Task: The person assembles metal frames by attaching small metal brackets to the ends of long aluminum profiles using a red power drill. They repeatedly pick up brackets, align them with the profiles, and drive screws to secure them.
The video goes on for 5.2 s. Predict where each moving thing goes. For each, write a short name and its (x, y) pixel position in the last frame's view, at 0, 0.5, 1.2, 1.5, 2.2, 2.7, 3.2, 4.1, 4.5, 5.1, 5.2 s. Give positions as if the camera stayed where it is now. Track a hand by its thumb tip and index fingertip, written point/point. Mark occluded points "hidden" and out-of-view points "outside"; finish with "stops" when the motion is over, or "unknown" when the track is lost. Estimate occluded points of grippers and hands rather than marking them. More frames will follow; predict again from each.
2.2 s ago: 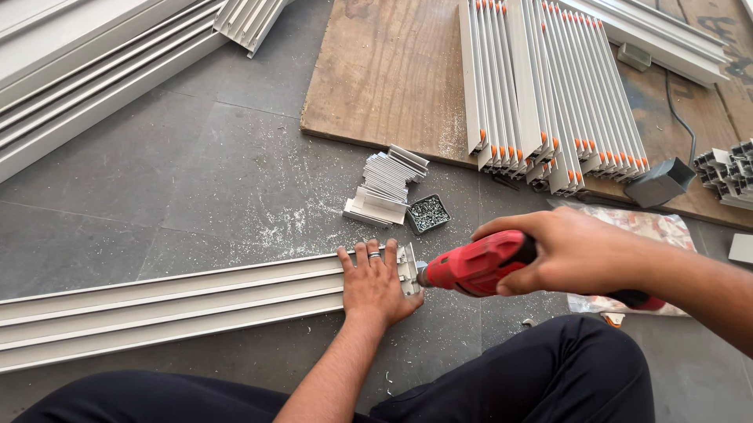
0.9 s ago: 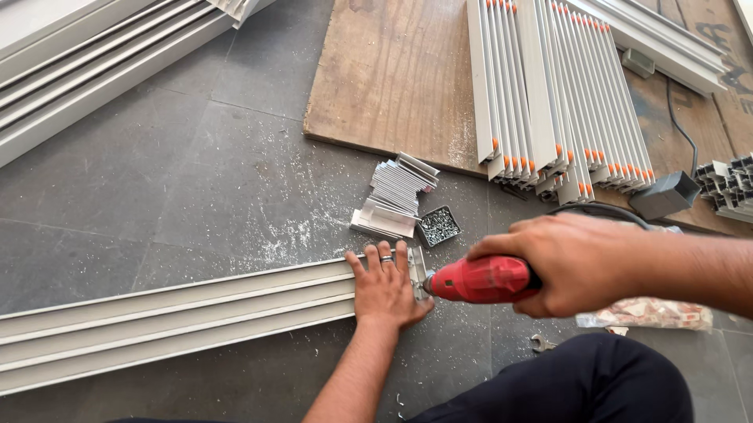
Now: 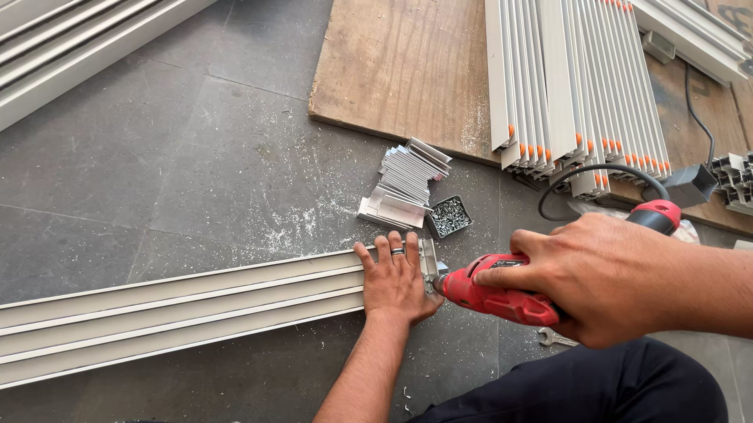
red power drill: (518, 291) (527, 294) (679, 297) (685, 298) (681, 320) (670, 345) (627, 298) hidden hidden hidden hidden
long ribbed aluminum profile: (212, 305) (214, 303) (217, 322) (240, 334) (225, 324) (201, 308) outside outside hidden outside outside
left hand: (441, 300)/(408, 234) (443, 298)/(409, 233) (446, 291)/(409, 227) (394, 312)/(386, 229) (249, 256)/(174, 233) (135, 269)/(43, 307) (44, 287)/outside outside outside outside outside
right hand: (550, 329)/(477, 281) (557, 322)/(475, 281) (607, 302)/(560, 237) (589, 295)/(585, 248) (622, 320)/(613, 295) (616, 347)/(621, 310) (532, 282)/(546, 229) (363, 306)/(335, 211) outside outside outside

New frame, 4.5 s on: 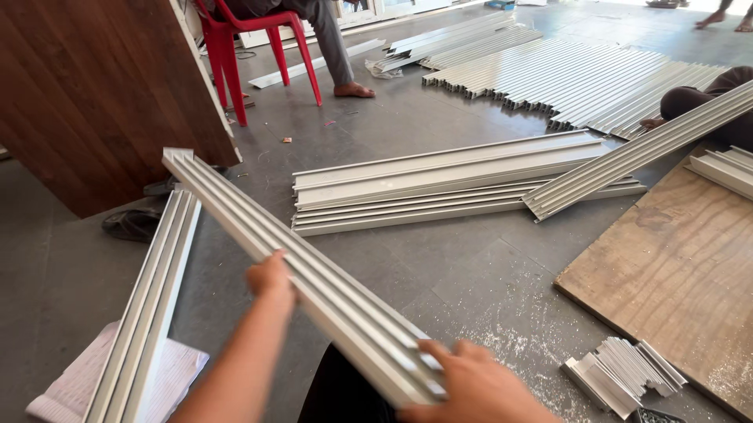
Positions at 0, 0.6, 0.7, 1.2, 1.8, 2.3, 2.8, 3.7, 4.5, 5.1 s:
long ribbed aluminum profile: (294, 270) (129, 280) (135, 280) hidden hidden hidden hidden (219, 225) hidden hidden
long ribbed aluminum profile: (453, 206) (453, 206) (453, 206) (453, 206) (409, 177) (402, 227) (427, 236) (505, 333) (414, 321) (408, 326)
left hand: (273, 247)/(275, 251) (105, 324)/(85, 334) (123, 327)/(101, 331) (374, 236)/(367, 216) (356, 216)/(355, 210) (335, 271)/(329, 233) (355, 284)/(344, 251) (405, 318)/(432, 279) (485, 415)/(519, 366) outside/(522, 373)
right hand: (405, 420)/(418, 353) outside/(315, 401) (373, 385)/(373, 354) (480, 309)/(501, 293) (471, 342)/(493, 289) (492, 348)/(514, 312) (542, 378)/(552, 342) unknown

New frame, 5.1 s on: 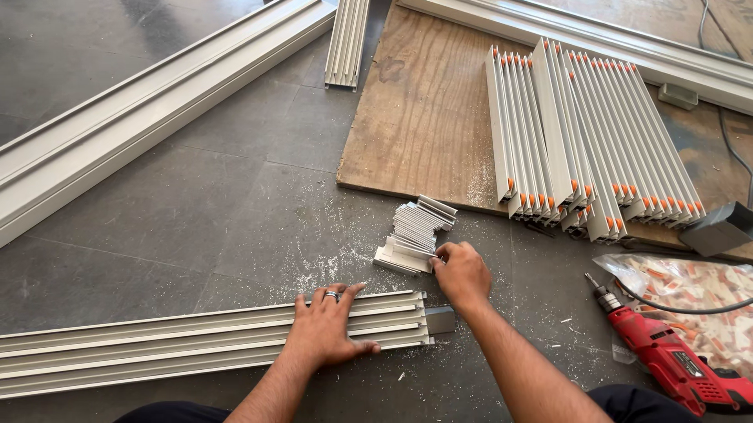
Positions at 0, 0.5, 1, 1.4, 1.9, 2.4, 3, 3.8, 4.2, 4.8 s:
long ribbed aluminum profile: (200, 345) (177, 363) stops
small aluminum bracket: (433, 261) (378, 308) (377, 312) (376, 324) (386, 341) (392, 364) (394, 330) (388, 324) (386, 325) (400, 343)
left hand: (379, 352)/(359, 286) (384, 296)/(380, 290) (381, 300)/(379, 301) (378, 309)/(382, 315) (391, 327)/(397, 333) (404, 348)/(401, 351) (395, 313)/(398, 319) (391, 309)/(394, 318) (389, 310)/(391, 320) (411, 337)/(402, 328)
right hand: (433, 261)/(440, 255) (414, 311)/(408, 309) (409, 335)/(409, 310) (404, 341)/(411, 327) (419, 357)/(422, 347) (427, 382)/(423, 372) (435, 345)/(440, 342) (427, 347)/(426, 328) (421, 346)/(420, 333) (454, 309)/(445, 320)

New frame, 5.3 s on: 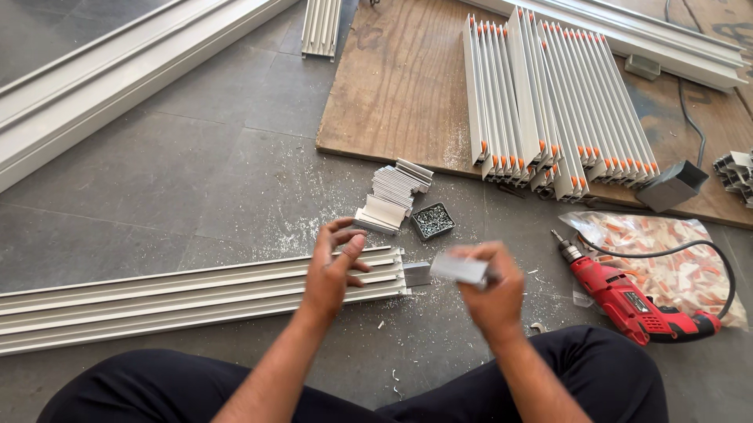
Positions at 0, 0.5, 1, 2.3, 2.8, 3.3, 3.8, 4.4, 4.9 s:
long ribbed aluminum profile: (188, 301) (211, 296) (203, 293) (195, 294) (203, 297) (197, 294) (196, 293) (197, 297) (212, 295)
small aluminum bracket: (460, 270) (427, 283) (412, 291) (418, 282) (464, 263) (418, 247) (439, 264) (417, 269) (413, 272)
left hand: (361, 241)/(353, 225) (410, 293)/(400, 270) (398, 290)/(398, 283) (393, 280)/(391, 277) (380, 303)/(363, 242) (348, 308)/(344, 242) (351, 304)/(348, 239) (353, 307)/(349, 244) (397, 311)/(374, 242)
right hand: (448, 272)/(456, 266) (418, 298)/(422, 285) (419, 273)/(415, 268) (440, 260)/(432, 256) (461, 259)/(472, 246) (423, 250)/(423, 237) (444, 264)/(445, 261) (416, 262)/(420, 265) (427, 274)/(424, 256)

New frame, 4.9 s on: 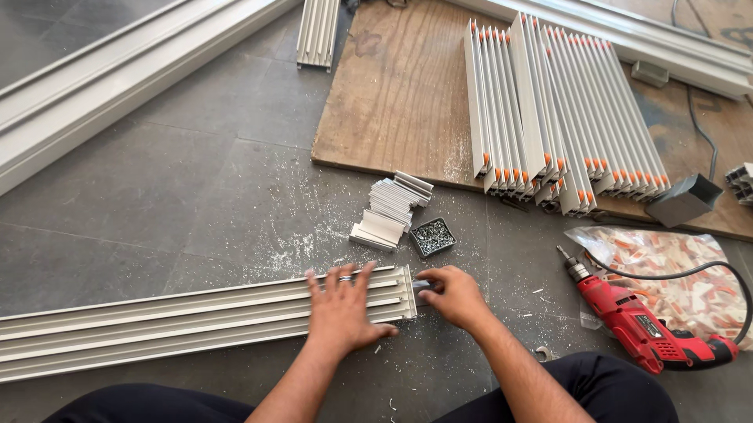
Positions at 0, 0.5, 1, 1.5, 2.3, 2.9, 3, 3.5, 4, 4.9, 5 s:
red power drill: (633, 324) (633, 324) (633, 324) (649, 319) (487, 294) stops
long ribbed aluminum profile: (194, 322) (214, 321) (221, 315) (236, 317) (217, 319) (213, 314) (213, 315) (228, 315) stops
left hand: (391, 336)/(368, 261) (412, 326)/(398, 265) (413, 324)/(398, 264) (416, 323)/(400, 263) (415, 322)/(398, 260) (417, 333)/(400, 256) (417, 332)/(399, 258) (414, 321)/(396, 262) stops
right hand: (423, 293)/(420, 275) (416, 300)/(413, 284) (416, 299)/(412, 283) (580, 297)/(596, 271) (453, 235)/(469, 211) (428, 245)/(430, 238) (429, 243)/(429, 238) (428, 239)/(433, 239) (482, 202)/(484, 205) stops

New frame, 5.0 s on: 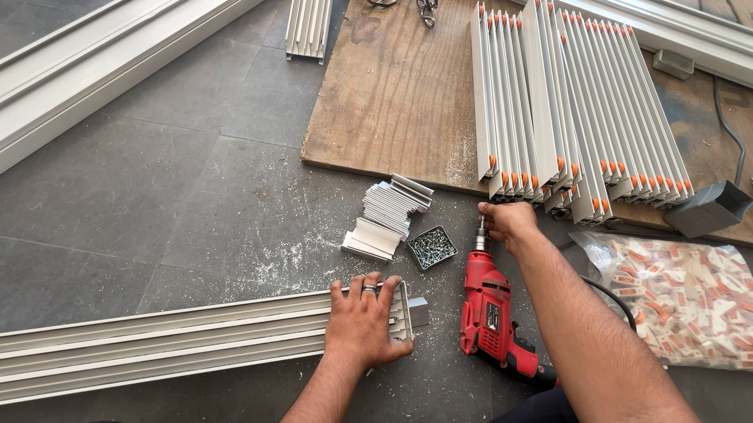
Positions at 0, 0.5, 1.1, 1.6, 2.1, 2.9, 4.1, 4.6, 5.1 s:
red power drill: (491, 313) (491, 313) (491, 313) (489, 321) (496, 296) (505, 324) (438, 284) (422, 291) (423, 290)
long ribbed aluminum profile: (200, 341) (195, 339) (182, 351) (185, 348) (183, 352) (190, 359) (200, 356) (204, 356) (208, 357)
small aluminum bracket: (406, 310) (406, 310) (405, 314) (406, 317) (408, 315) (412, 321) stops
small screw: (482, 214) (481, 216) (481, 216) (489, 223) (480, 189) (400, 313) hidden hidden hidden
left hand: (410, 347)/(391, 278) (409, 348)/(394, 273) (414, 355)/(392, 278) stops
right hand: (480, 207)/(484, 211) (454, 274)/(441, 270) (428, 341)/(431, 301) (468, 373)/(504, 290) (492, 351)/(518, 283) (510, 353)/(490, 288) (443, 320)/(432, 260) (444, 323)/(417, 270) (452, 316)/(411, 272)

